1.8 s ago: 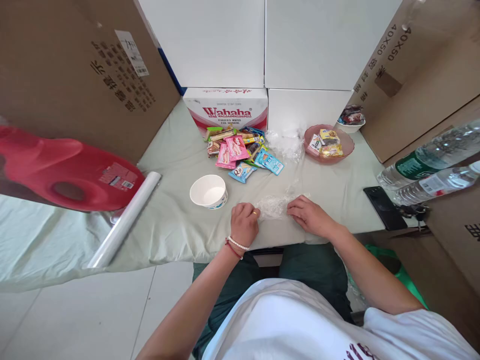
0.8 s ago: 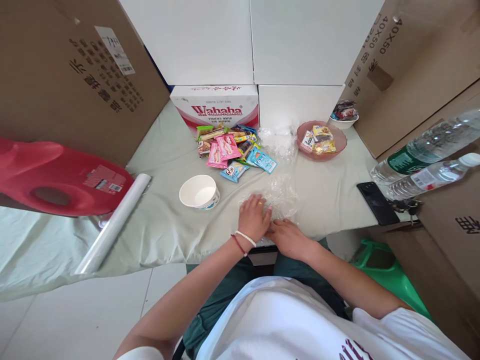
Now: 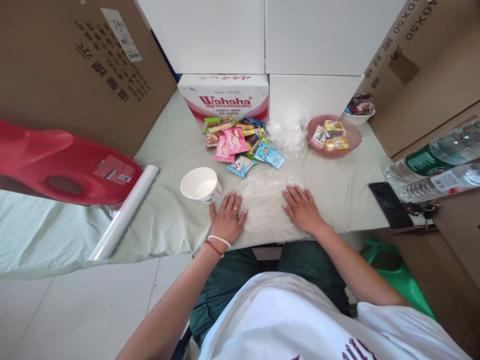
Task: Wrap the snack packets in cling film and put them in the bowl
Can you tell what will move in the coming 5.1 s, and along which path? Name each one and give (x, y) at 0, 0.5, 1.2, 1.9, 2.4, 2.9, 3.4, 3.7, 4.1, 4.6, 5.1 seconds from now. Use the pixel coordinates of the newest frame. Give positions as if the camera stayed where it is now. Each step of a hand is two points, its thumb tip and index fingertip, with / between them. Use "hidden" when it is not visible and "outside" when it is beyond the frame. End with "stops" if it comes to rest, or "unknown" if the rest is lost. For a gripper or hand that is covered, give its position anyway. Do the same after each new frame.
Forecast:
clear cling film sheet: (267, 203) (276, 200) (265, 201) (259, 208) (268, 213) (269, 209) (271, 205) (272, 208) (270, 217) (268, 213) (267, 198)
brown snack packet: (211, 141) (211, 141) (211, 141) (198, 138) (270, 190) (282, 205) (308, 189) (282, 177) (264, 201) stops
left hand: (246, 212)/(243, 197) (268, 210)/(272, 202) (251, 210)/(251, 194) (256, 213)/(250, 194) (256, 213)/(250, 194) (253, 209)/(251, 193) (256, 211)/(250, 193) (258, 212)/(251, 193) (251, 208)/(250, 192) (228, 228)/(246, 208) (237, 194)/(235, 205)
right hand: (283, 207)/(280, 193) (262, 235)/(255, 223) (271, 208)/(264, 205) (193, 134)/(196, 137) (263, 180)/(259, 184) (283, 213)/(277, 203) (308, 202)/(301, 190) (285, 183)/(281, 167) (267, 208)/(260, 195) (296, 223)/(287, 211) (294, 190)/(290, 191)

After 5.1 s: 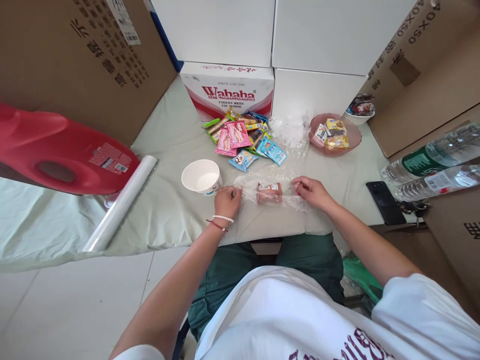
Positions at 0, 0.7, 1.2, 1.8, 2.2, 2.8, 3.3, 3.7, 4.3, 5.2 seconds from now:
clear cling film sheet: (269, 193) (266, 191) (272, 187) (268, 189) (255, 190) (266, 194) (280, 192) (276, 193) (253, 196) (276, 197)
brown snack packet: (269, 193) (269, 193) (271, 193) (268, 192) (263, 193) (265, 194) (269, 190) (267, 192) (253, 196) (276, 197)
left hand: (239, 188)/(237, 199) (235, 190)/(234, 188) (267, 201)/(271, 191) (267, 200)/(270, 191) (266, 204)/(269, 200) unknown
right hand: (296, 186)/(292, 186) (289, 198)/(285, 189) (286, 178)/(280, 177) (264, 174)/(264, 174) (267, 196)/(264, 194) (265, 202)/(259, 199) (273, 211)/(264, 209) (294, 196)/(292, 192) (248, 187)/(248, 188) (277, 195)/(274, 193)

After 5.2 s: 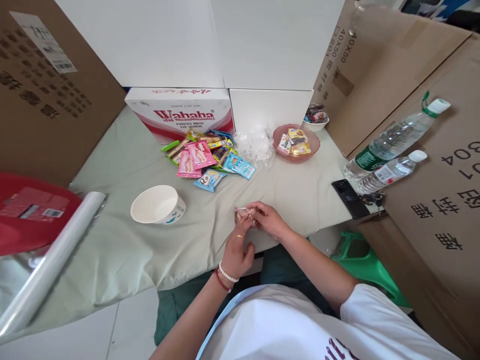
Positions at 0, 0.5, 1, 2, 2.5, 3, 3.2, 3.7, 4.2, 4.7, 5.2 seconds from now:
clear cling film sheet: (245, 214) (313, 134) hidden hidden (312, 141) stops
brown snack packet: (245, 214) (313, 134) hidden hidden (312, 141) stops
clear cling film sheet: hidden hidden hidden (248, 133) (251, 227) (249, 216) (254, 217) (247, 216) (245, 219) (239, 211) (238, 207)
left hand: (249, 241)/(255, 220) (200, 248)/(202, 241) (200, 248)/(204, 240) (202, 249)/(204, 241) (219, 206)/(234, 211) (215, 208)/(216, 214) (224, 216)/(220, 217) (188, 211)/(195, 212) (203, 217)/(203, 231) (211, 245)/(220, 226) (209, 231)/(216, 230)
right hand: (246, 212)/(244, 210) (315, 129)/(315, 128) unknown

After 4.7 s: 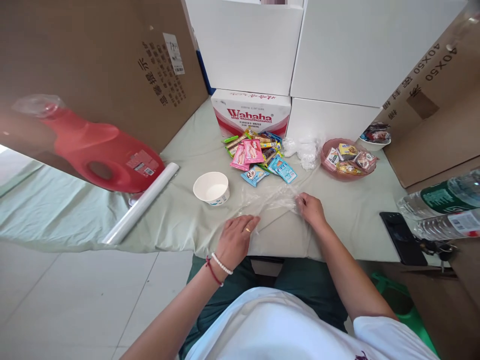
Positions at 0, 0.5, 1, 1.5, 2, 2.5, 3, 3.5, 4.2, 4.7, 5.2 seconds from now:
clear cling film sheet: (275, 211) (275, 207) (272, 208) (276, 213) (268, 215) (270, 220) (278, 220) (277, 222) (275, 218) (274, 225) (270, 223)
small blue snack packet: (254, 176) (254, 176) (254, 176) (254, 176) (254, 176) (249, 176) (259, 183) (257, 176) (328, 242) (265, 221) (279, 213)
left hand: (245, 233)/(257, 219) (246, 219)/(250, 221) (243, 215)/(248, 210) (252, 229)/(249, 208) (251, 235)/(245, 208) (255, 242)/(249, 213) (255, 236)/(252, 213) (254, 231)/(247, 208) (253, 230)/(248, 208) (254, 231)/(247, 208) (253, 231)/(244, 207)
right hand: (296, 198)/(297, 203) (305, 193)/(301, 186) (304, 217)/(300, 220) (310, 225)/(309, 206) (297, 260)/(295, 266) (259, 179)/(249, 173) (295, 181)/(287, 182) (265, 183)/(257, 170) (335, 254)/(316, 228) (270, 204)/(274, 205) (284, 221)/(276, 204)

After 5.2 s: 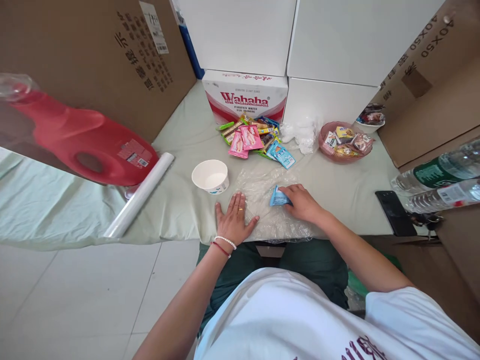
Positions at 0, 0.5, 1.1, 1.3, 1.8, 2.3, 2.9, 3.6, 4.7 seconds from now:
clear cling film sheet: (271, 207) (268, 210) (266, 207) (269, 196) (271, 190) (269, 193) (267, 199) (280, 198) (282, 200)
small blue snack packet: (280, 197) (266, 202) (268, 201) (268, 201) (268, 201) (269, 199) (265, 200) (267, 197) (272, 199)
left hand: (255, 216)/(245, 194) (238, 241)/(249, 215) (242, 226)/(246, 220) (242, 200)/(242, 202) (241, 202)/(234, 190) (264, 208)/(269, 197) (247, 198)/(234, 197) (274, 205)/(279, 203) (271, 200)/(277, 192)
right hand: (285, 205)/(276, 188) (272, 213)/(264, 194) (303, 224)/(297, 224) (303, 205)/(300, 208) (287, 175)/(283, 171) (268, 180)/(263, 180) (271, 210)/(261, 207) (282, 225)/(269, 217) (296, 203)/(291, 198)

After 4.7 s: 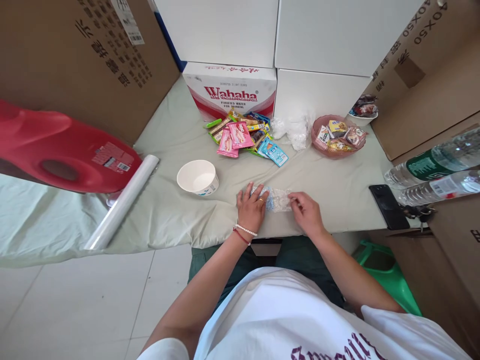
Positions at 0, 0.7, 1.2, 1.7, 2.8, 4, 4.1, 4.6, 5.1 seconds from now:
clear cling film sheet: (275, 201) (272, 197) (339, 139) (321, 134) (327, 128) stops
small blue snack packet: (265, 200) (272, 197) (339, 139) (321, 135) (327, 128) stops
clear cling film sheet: hidden hidden hidden hidden (288, 199) (282, 206) (280, 210) (289, 194) (287, 200)
left hand: (264, 201)/(270, 192) (274, 217)/(275, 198) (243, 216)/(244, 205) (240, 215)/(242, 206) (290, 203)/(275, 190) (247, 216)/(238, 215) (243, 214)/(238, 213) (275, 201)/(272, 196) (261, 192)/(261, 199)
right hand: (290, 203)/(285, 197) (282, 194)/(276, 199) (347, 142)/(345, 134) (314, 125)/(316, 126) (307, 194)/(308, 197) (312, 190)/(314, 195) (309, 190)/(311, 195) (310, 183)/(313, 187) (310, 177)/(312, 178)

